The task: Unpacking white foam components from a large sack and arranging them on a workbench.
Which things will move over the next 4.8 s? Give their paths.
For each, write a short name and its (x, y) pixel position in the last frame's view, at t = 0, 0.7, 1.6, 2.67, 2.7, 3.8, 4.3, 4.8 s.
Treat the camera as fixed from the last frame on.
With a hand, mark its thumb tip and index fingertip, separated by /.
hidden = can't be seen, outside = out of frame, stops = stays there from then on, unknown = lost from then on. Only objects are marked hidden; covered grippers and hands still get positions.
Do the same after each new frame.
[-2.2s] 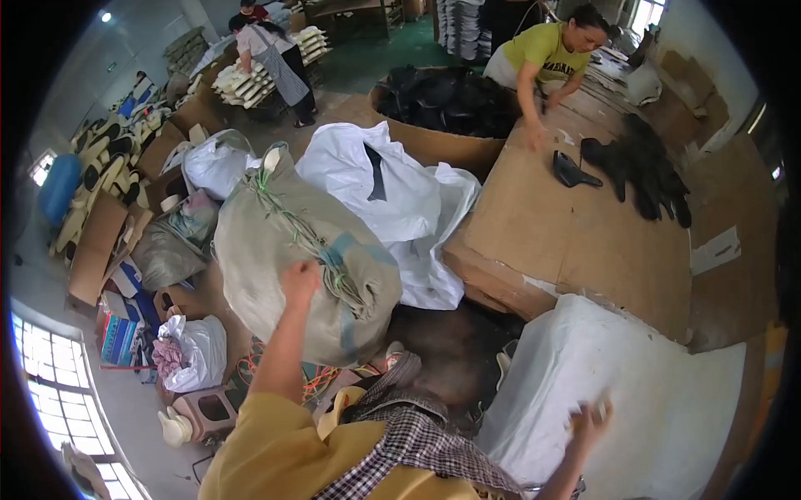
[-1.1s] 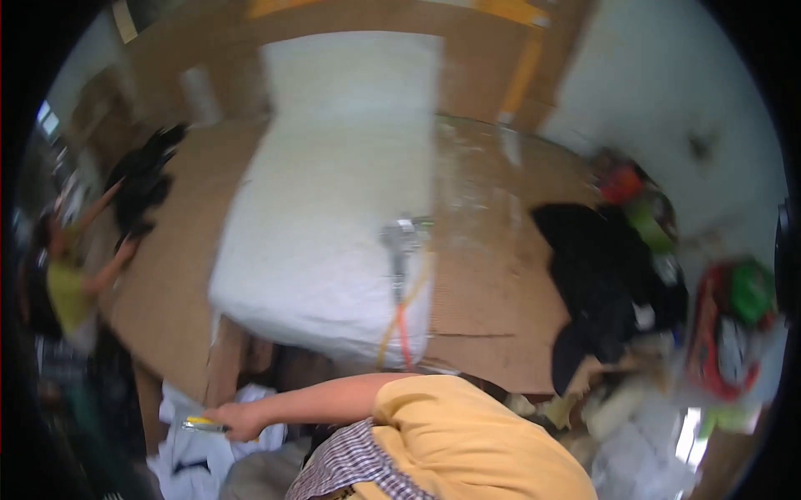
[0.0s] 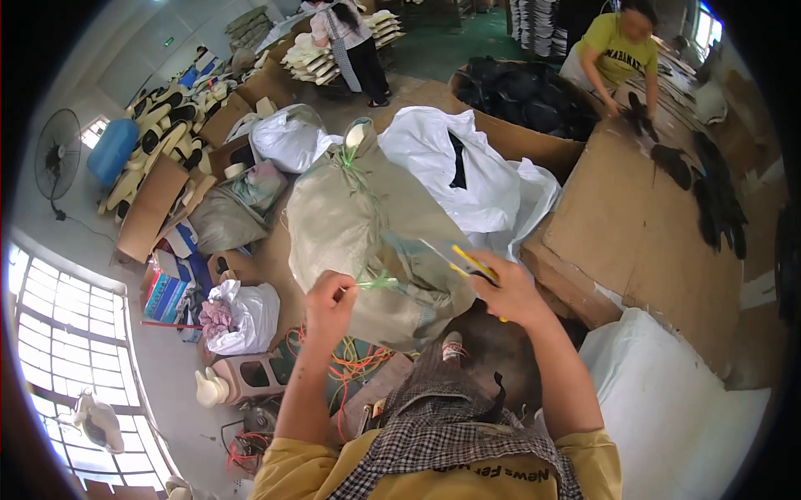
yellow utility knife: (468, 262) (447, 244) (444, 212) (353, 172) (341, 171) (364, 232) (323, 253) (318, 247)
green plastic twine: (369, 282) (322, 234) (333, 161) (326, 210) (327, 210) hidden (331, 283) (330, 285)
left hand: (354, 289)/(352, 287) (293, 218)/(293, 217) (316, 149)/(317, 147) (328, 214)/(326, 210) (330, 215)/(328, 210) (300, 266)/(303, 265) (311, 273)/(316, 276) (307, 279)/(313, 281)
right hand: (471, 281)/(470, 254) (466, 255)/(454, 232) (447, 220)/(445, 213) (370, 182)/(360, 174) (357, 179)/(346, 168) (375, 249)/(368, 233) (341, 261)/(325, 250) (337, 255)/(322, 244)

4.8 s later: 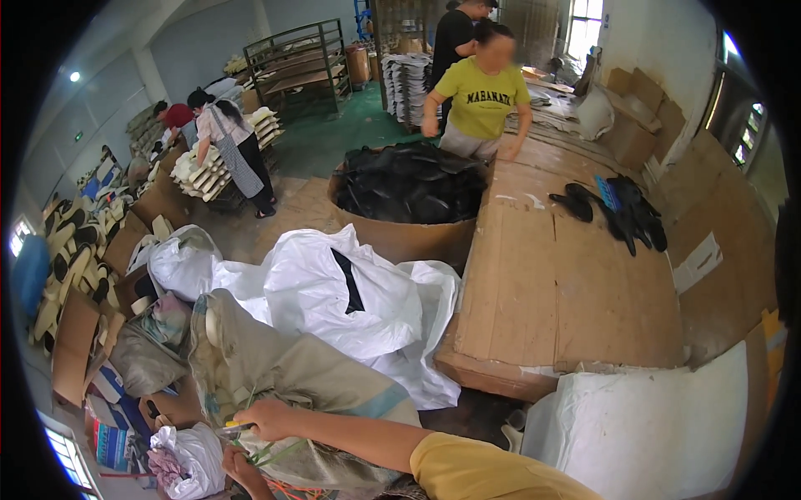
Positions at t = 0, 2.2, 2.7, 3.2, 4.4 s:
yellow utility knife: (235, 426) (369, 437) (418, 453) (450, 440) (350, 442)
green plastic twine: (260, 454) outside hidden (342, 478) outside
left hand: (237, 453)/(243, 453) outside unknown
right hand: (257, 431)/(238, 422) (380, 445)/(367, 427) (423, 463)/(412, 448) (458, 451)/(452, 441) (360, 451)/(355, 443)

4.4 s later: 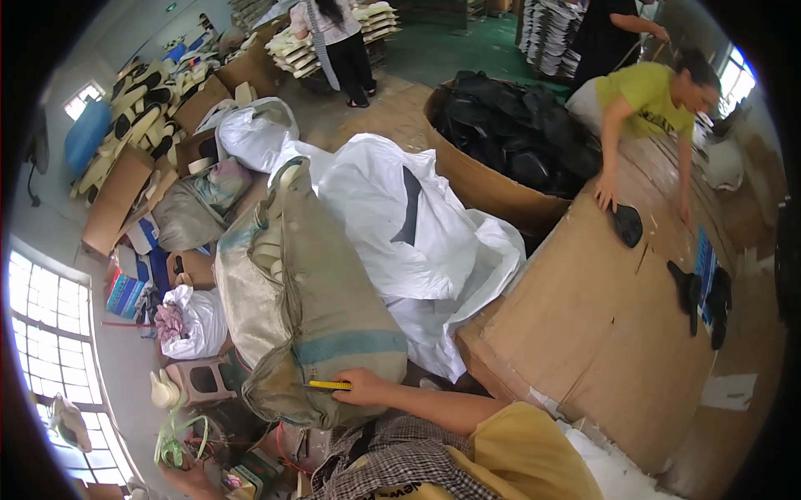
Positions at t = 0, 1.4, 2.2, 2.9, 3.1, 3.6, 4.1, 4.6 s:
yellow utility knife: (327, 385) (229, 439) outside outside outside outside hidden hidden
green plastic twine: (178, 440) (284, 458) outside (288, 429) (275, 445) outside hidden outside
left hand: (158, 459)/(164, 455) (264, 447)/(276, 441) outside (279, 427)/(292, 430) (269, 444)/(285, 450) outside unknown
right hand: (333, 396)/(333, 384) (242, 437)/(231, 420) outside/(240, 483) (291, 429)/(298, 435) (268, 434)/(270, 436) (243, 412)/(244, 412) (163, 494)/(153, 489) outside

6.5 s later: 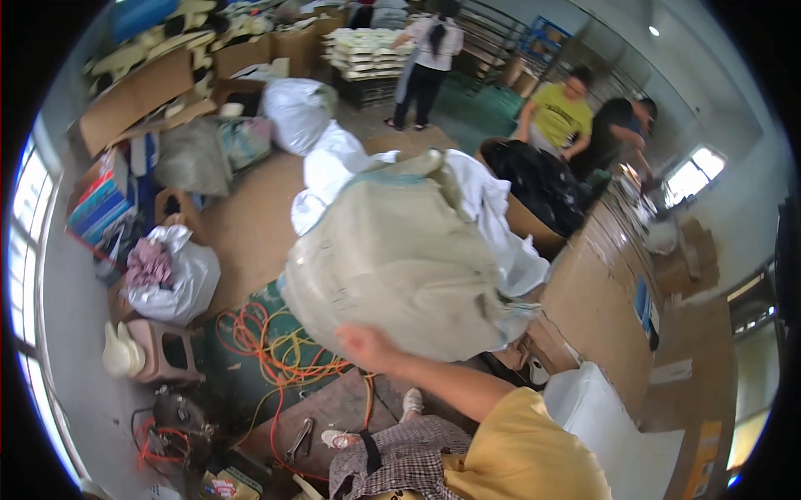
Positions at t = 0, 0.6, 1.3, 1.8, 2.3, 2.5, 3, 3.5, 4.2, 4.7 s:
large grey-green woven sack: (400, 262) (438, 253) (413, 255) (413, 261) (395, 261) (397, 262) (421, 252) (416, 259) (406, 257) (406, 257)
stack of white foam saddle pads: hidden hidden hidden hidden hidden (454, 221) (454, 221) (454, 221) (441, 201) (436, 202)
left hand: outside (461, 283)/(444, 259) (337, 244)/(333, 233) (342, 274)/(332, 258) (287, 267)/(287, 253) (291, 282)/(291, 273) (457, 272)/(457, 272) (373, 257)/(361, 269) (403, 205)/(403, 201) (402, 198)/(395, 179)
right hand: (344, 340)/(337, 334) (563, 431)/(574, 429) (556, 438)/(565, 437) (559, 434)/(568, 433) (559, 434)/(568, 434) (565, 434)/(572, 434) (464, 290)/(454, 286) (488, 278)/(487, 265) (452, 236)/(460, 205) (438, 237)/(442, 202)

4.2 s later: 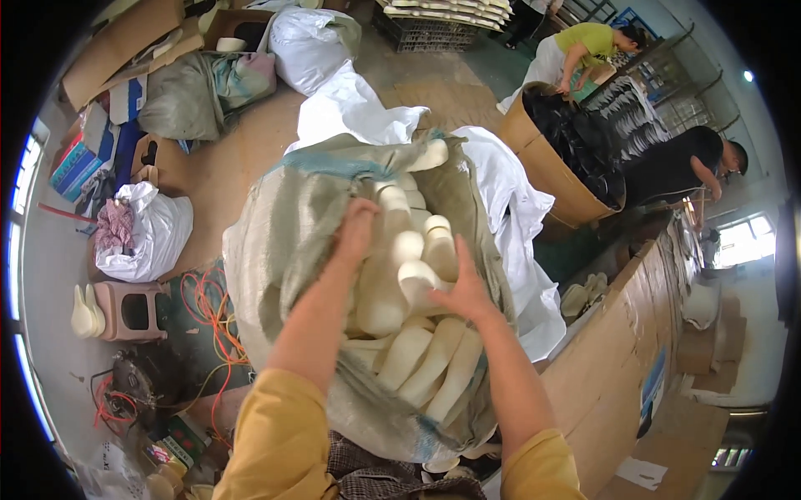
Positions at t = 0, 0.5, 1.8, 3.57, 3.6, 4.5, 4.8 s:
large grey-green woven sack: (369, 294) (369, 294) (369, 294) (377, 307) (372, 306) (385, 316) (385, 316)
stack of white foam saddle pads: (413, 244) (416, 233) outside outside stops
white foam saddle pad: hidden hidden hidden (406, 368) (406, 368) (376, 338) (415, 263)
pair of white foam saddle pads: hidden hidden hidden (457, 365) (457, 365) (425, 368) (553, 381)
left hand: (370, 220)/(372, 212) (376, 202)/(375, 169) outside (385, 345)/(387, 332) (379, 363)/(381, 349) (350, 374)/(338, 347) (356, 334)/(357, 292)
right hand: (426, 293)/(459, 240) (402, 292)/(427, 235) outside (466, 382)/(473, 361) (459, 382)/(467, 360) (425, 402)/(402, 380) (556, 412)/(571, 397)

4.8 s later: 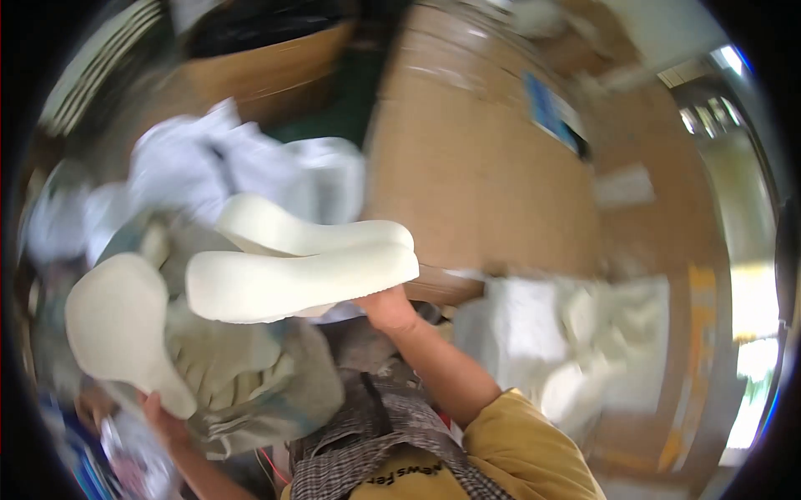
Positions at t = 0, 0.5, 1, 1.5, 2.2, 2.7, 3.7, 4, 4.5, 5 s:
large grey-green woven sack: (213, 344) (213, 344) (213, 344) (213, 344) (193, 343) (172, 340) stops
white foam saddle pad: (125, 327) (609, 389) (629, 397) hidden hidden hidden hidden hidden hidden hidden
pair of white foam saddle pads: (300, 262) (641, 423) (602, 418) stops
stack of white foam saddle pads: (225, 375) (225, 375) (225, 375) (225, 375) (225, 375) (144, 338) (166, 366) (164, 382) (137, 377) hidden
white foam saddle pad: hidden hidden hidden hidden (243, 340) (215, 382) (217, 390) stops
left hand: (155, 395)/(145, 367) (594, 381)/(607, 372) (646, 401)/(662, 388) (252, 276)/(252, 269) (166, 384)/(161, 381) (182, 353)/(154, 323) (180, 368)/(151, 337) (173, 388)/(140, 363) (146, 392)/(109, 369) unknown
right hand: (335, 287)/(343, 252) (636, 437)/(646, 438) (632, 434)/(637, 437) (542, 331)/(543, 319) (237, 381)/(218, 374) (208, 324)/(214, 328) (229, 395)/(231, 381) (230, 409)/(230, 398) (230, 418)/(221, 394) (227, 399)/(215, 349)

